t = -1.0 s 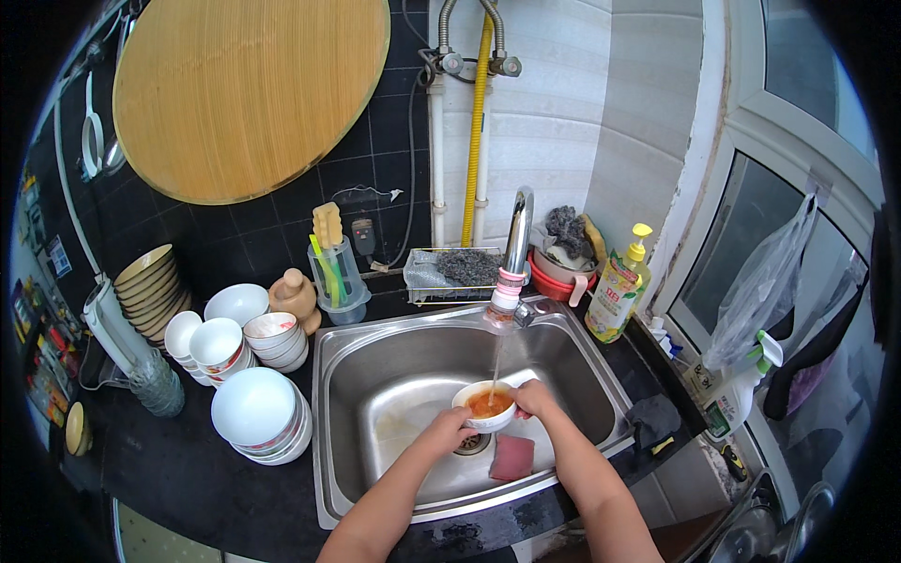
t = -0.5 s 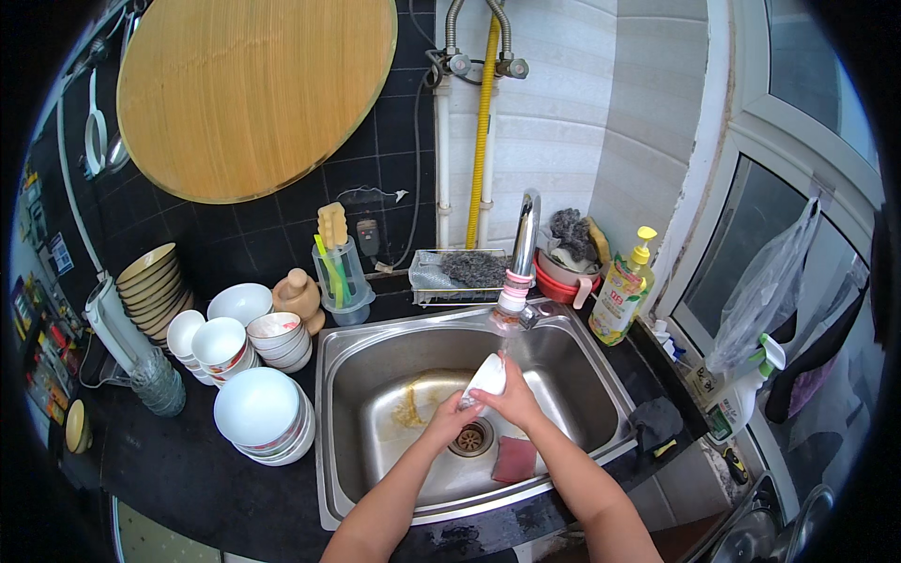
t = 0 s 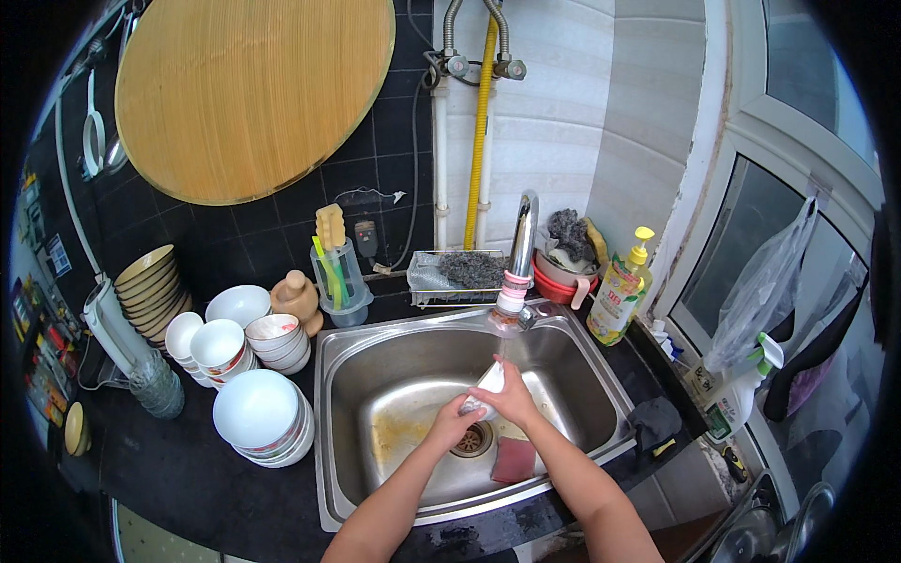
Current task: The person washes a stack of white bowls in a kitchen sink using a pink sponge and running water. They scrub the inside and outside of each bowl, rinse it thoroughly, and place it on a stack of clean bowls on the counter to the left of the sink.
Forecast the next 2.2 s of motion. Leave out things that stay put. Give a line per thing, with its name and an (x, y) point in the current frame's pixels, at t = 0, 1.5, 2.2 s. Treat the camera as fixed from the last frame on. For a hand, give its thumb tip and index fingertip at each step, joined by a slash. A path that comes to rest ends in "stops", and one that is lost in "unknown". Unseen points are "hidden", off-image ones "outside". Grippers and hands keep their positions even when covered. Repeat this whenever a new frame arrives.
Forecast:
left hand: (484, 410)/(480, 401) (479, 391)/(463, 368) (495, 401)/(489, 369)
right hand: (478, 384)/(500, 359) (497, 370)/(490, 374) (518, 358)/(503, 357)

